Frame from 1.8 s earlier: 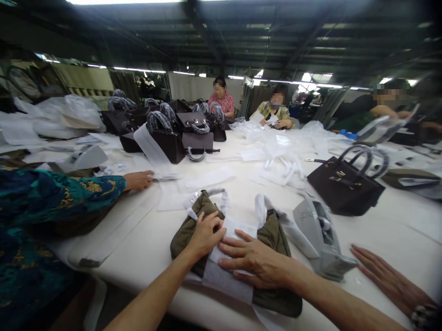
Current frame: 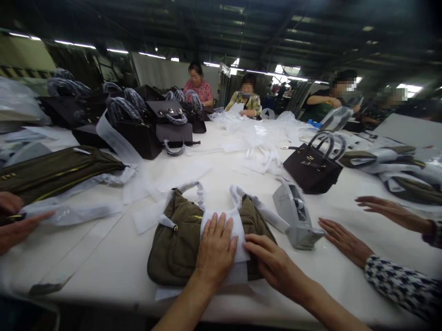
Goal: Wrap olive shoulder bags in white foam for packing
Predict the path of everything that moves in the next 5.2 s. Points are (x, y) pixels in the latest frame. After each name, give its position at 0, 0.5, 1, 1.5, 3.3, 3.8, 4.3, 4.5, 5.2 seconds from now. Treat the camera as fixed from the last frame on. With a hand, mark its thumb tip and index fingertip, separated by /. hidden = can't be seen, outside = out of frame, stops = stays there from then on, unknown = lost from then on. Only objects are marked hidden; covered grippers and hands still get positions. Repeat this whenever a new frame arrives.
olive shoulder bag: (213, 245) (215, 245) (219, 244) (220, 244) (221, 225) (216, 226) (212, 228) (212, 228) (210, 242)
white foam sheet: (224, 244) (223, 241) (223, 243) (223, 242) hidden hidden (218, 233) (219, 233) (222, 240)
piece of clear tape: hidden hidden hidden hidden hidden hidden (325, 229) (330, 234) (264, 247)
left hand: (234, 238)/(233, 220) (226, 262)/(239, 256) (228, 286)/(239, 254) (231, 286)/(236, 250) unknown
right hand: (259, 258)/(242, 246) (237, 292)/(236, 261) (248, 216)/(237, 213) (221, 201)/(222, 205) (250, 194)/(243, 186) (316, 217)/(314, 224) (333, 223)/(337, 230) (340, 241)/(342, 249) (270, 269)/(274, 267)

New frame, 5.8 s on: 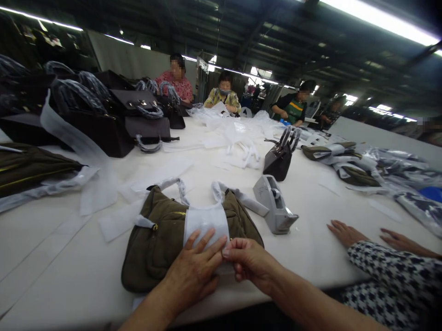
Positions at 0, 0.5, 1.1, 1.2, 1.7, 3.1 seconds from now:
olive shoulder bag: (195, 239) (194, 237) (195, 239) (195, 240) (195, 239) (202, 231)
piece of clear tape: (226, 245) (228, 252) (227, 254) (226, 255) hidden hidden
left hand: (220, 279)/(229, 253) (221, 280)/(226, 257) (219, 279)/(225, 257) (219, 278)/(225, 256) (219, 276)/(225, 255) (187, 256)/(196, 247)
right hand: (222, 254)/(229, 253) (229, 263)/(233, 260) (229, 265)/(230, 267) (228, 268)/(230, 272) (223, 289)/(222, 310) (206, 269)/(197, 259)

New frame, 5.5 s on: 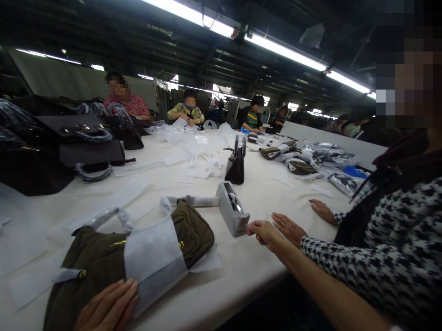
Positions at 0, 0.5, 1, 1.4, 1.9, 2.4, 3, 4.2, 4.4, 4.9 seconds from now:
piece of clear tape: (245, 227) (159, 292) (127, 285) (130, 296) hidden hidden hidden hidden hidden hidden
piece of clear tape: hidden hidden hidden hidden hidden hidden hidden (127, 304) (132, 308) (135, 311)
right hand: (247, 227)/(251, 230) (164, 284)/(169, 293) (123, 284)/(137, 287) (130, 288)/(134, 288) outside (157, 303)/(151, 304) (163, 294)/(157, 292) (129, 299)/(137, 303) (135, 299)/(140, 307) (136, 305)/(138, 320)

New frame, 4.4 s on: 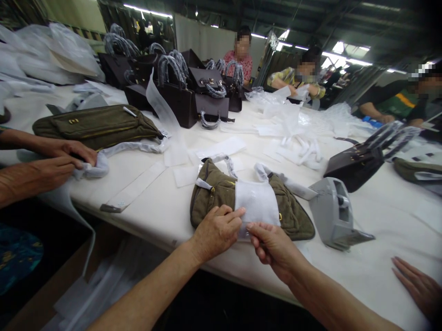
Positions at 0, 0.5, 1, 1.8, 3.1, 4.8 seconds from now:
left hand: (238, 230)/(239, 229) (246, 227)/(246, 223) (244, 239)/(248, 224) (241, 238)/(252, 223) (251, 227)/(251, 228) (213, 177)/(201, 172)
right hand: (247, 226)/(251, 234) (246, 230)/(247, 241) (260, 255)/(251, 249) (304, 239)/(297, 235) (295, 239)/(286, 237) (282, 187)/(277, 189)

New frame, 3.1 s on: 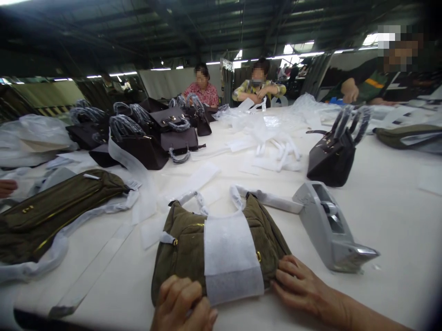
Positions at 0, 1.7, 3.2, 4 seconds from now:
olive shoulder bag: (224, 256) (228, 257) (220, 288) (216, 260)
white foam sheet: (231, 257) (229, 262) (232, 250) (230, 245)
left hand: (208, 307)/(212, 306) (167, 238)/(158, 231) (256, 273)/(240, 239) (242, 244)/(237, 220)
right hand: (282, 291)/(272, 289) (255, 217)/(253, 218) (243, 221)/(243, 213) (241, 204)/(245, 209)

